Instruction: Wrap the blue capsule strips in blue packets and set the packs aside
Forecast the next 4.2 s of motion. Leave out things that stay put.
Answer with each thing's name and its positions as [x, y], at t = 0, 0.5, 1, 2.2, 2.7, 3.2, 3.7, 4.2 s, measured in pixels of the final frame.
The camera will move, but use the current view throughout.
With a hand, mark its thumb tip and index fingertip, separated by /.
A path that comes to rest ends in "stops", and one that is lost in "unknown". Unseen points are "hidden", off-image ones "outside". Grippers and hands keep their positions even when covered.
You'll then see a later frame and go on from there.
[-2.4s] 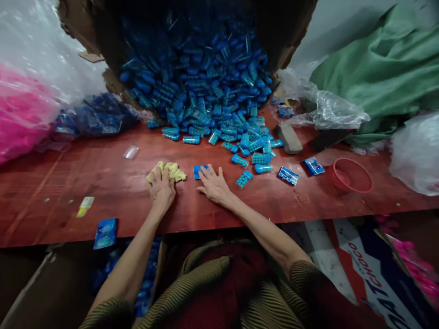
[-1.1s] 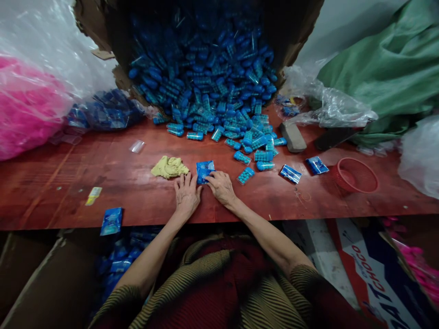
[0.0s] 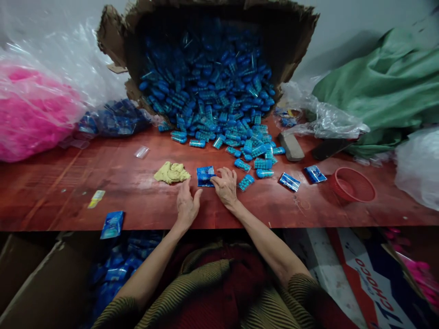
blue packet: hidden [205, 186] [206, 187] [215, 194] [213, 197] [214, 198] [212, 196] [209, 196]
blue capsule strip: [246, 182] [246, 182] [246, 182] [246, 182] [243, 181] [238, 188] [234, 189] [227, 194]
left hand: [199, 188]/[191, 177] [208, 186]/[207, 187] [207, 184]/[207, 188] [214, 193]/[212, 197] [209, 194]/[210, 199] [208, 193]/[210, 200] [208, 194]/[206, 199] [204, 194]/[203, 199]
right hand: [212, 179]/[210, 180] [209, 185]/[210, 189] [210, 185]/[210, 192] [217, 186]/[218, 183] [241, 182]/[246, 175] [236, 183]/[237, 180] [238, 183]/[241, 174] [229, 191]/[232, 179]

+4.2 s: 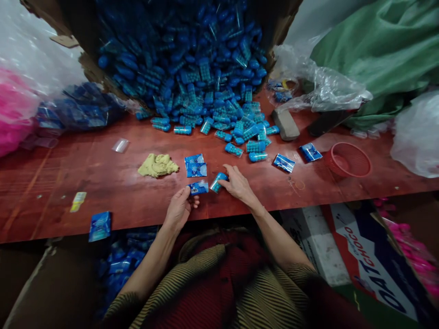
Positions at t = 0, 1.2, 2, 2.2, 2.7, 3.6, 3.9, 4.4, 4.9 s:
blue packet: [198, 187] [194, 189] [199, 186] [197, 187] [198, 186] [203, 191] [206, 193] [204, 191] [197, 189]
blue capsule strip: [219, 183] [216, 184] [211, 188] [207, 192] [207, 191] [210, 199] [212, 200] [211, 198] [206, 193]
left hand: [192, 186]/[193, 191] [188, 187]/[191, 192] [195, 184]/[194, 188] [196, 186]/[193, 187] [199, 180]/[200, 185] [207, 189]/[211, 184] [210, 191]/[216, 188] [208, 189]/[213, 187] [200, 184]/[201, 185]
right hand: [220, 180]/[223, 167] [221, 182]/[220, 175] [212, 194]/[209, 187] [207, 198]/[206, 190] [209, 196]/[210, 190] [209, 212]/[207, 176] [210, 211]/[208, 178] [211, 205]/[209, 174] [206, 195]/[210, 175]

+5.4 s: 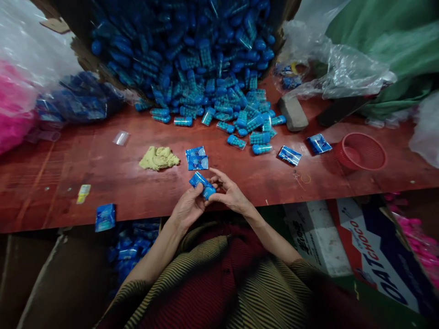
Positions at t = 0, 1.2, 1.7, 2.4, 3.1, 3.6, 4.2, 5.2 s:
left hand: [205, 182]/[210, 181] [209, 184]/[212, 178] [202, 180]/[208, 180] [206, 184]/[207, 185] [206, 184]/[207, 184] [204, 183]/[206, 183] [202, 182]/[197, 179] [196, 179]/[191, 182]
right hand: [208, 198]/[208, 169] [213, 191]/[209, 171] [210, 189]/[208, 179] [212, 188]/[211, 183] [212, 189]/[211, 181] [213, 187]/[213, 178] [210, 191]/[208, 181] [213, 186]/[212, 180]

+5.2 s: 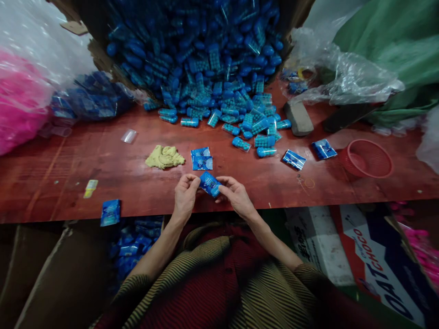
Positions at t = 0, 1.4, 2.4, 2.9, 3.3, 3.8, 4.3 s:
stack of blue packets: [202, 159] [201, 160] [206, 167] [211, 161] [212, 165] [212, 165] [209, 162]
left hand: [201, 178]/[196, 181] [187, 194]/[187, 186] [209, 166]/[206, 168] [201, 162]/[203, 148] [174, 160]/[168, 149] [170, 159]/[162, 150] [205, 176]/[206, 167]
right hand: [218, 186]/[216, 180] [203, 160]/[197, 150] [206, 176]/[207, 173] [213, 162]/[212, 154] [186, 164]/[178, 152] [173, 181]/[172, 166] [203, 191]/[205, 172]

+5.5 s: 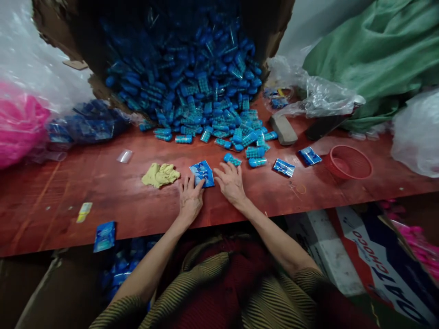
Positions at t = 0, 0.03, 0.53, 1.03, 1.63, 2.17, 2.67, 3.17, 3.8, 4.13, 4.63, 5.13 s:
left hand: [201, 188]/[203, 179] [201, 189]/[203, 180] [201, 196]/[200, 186] [198, 193]/[195, 187] [206, 189]/[202, 189] [206, 182]/[204, 187] [169, 183]/[157, 173] [166, 189]/[163, 183] [184, 188]/[182, 181] [197, 192]/[197, 187] [201, 186]/[201, 187] [201, 184]/[200, 187]
right hand: [217, 178]/[214, 171] [214, 181]/[211, 175] [208, 184]/[207, 181] [206, 184]/[206, 182] [212, 188]/[210, 183] [234, 171]/[233, 164] [193, 174]/[191, 171] [191, 182]/[188, 181] [206, 180]/[206, 179] [206, 179]/[206, 180] [204, 188]/[204, 181] [203, 184]/[206, 190]

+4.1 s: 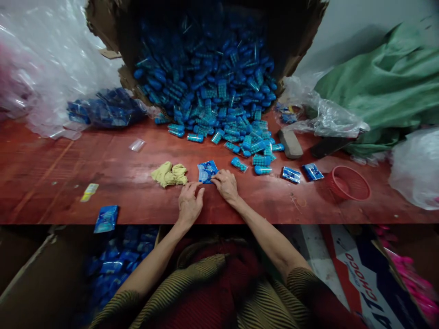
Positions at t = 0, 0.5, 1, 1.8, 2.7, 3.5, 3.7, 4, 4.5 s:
blue packet: hidden [206, 182] [206, 183] [209, 186] [210, 191] [213, 191] [211, 192] stops
blue capsule strip: [239, 164] [239, 164] [239, 164] [239, 164] [234, 166] [232, 179] [231, 181] [229, 184] [217, 195]
left hand: [202, 188]/[203, 183] [209, 182]/[207, 184] [208, 180]/[206, 184] [212, 181]/[210, 186] [208, 191]/[208, 195] [207, 191]/[210, 197] [205, 191]/[209, 196] [207, 187]/[210, 194] [208, 189]/[209, 189]
right hand: [211, 178]/[211, 179] [210, 184]/[211, 178] [209, 181]/[211, 188] [212, 181]/[214, 189] [232, 169]/[234, 163] [237, 183]/[238, 171] [235, 186]/[237, 173] [231, 191]/[235, 178] [219, 203]/[221, 194]

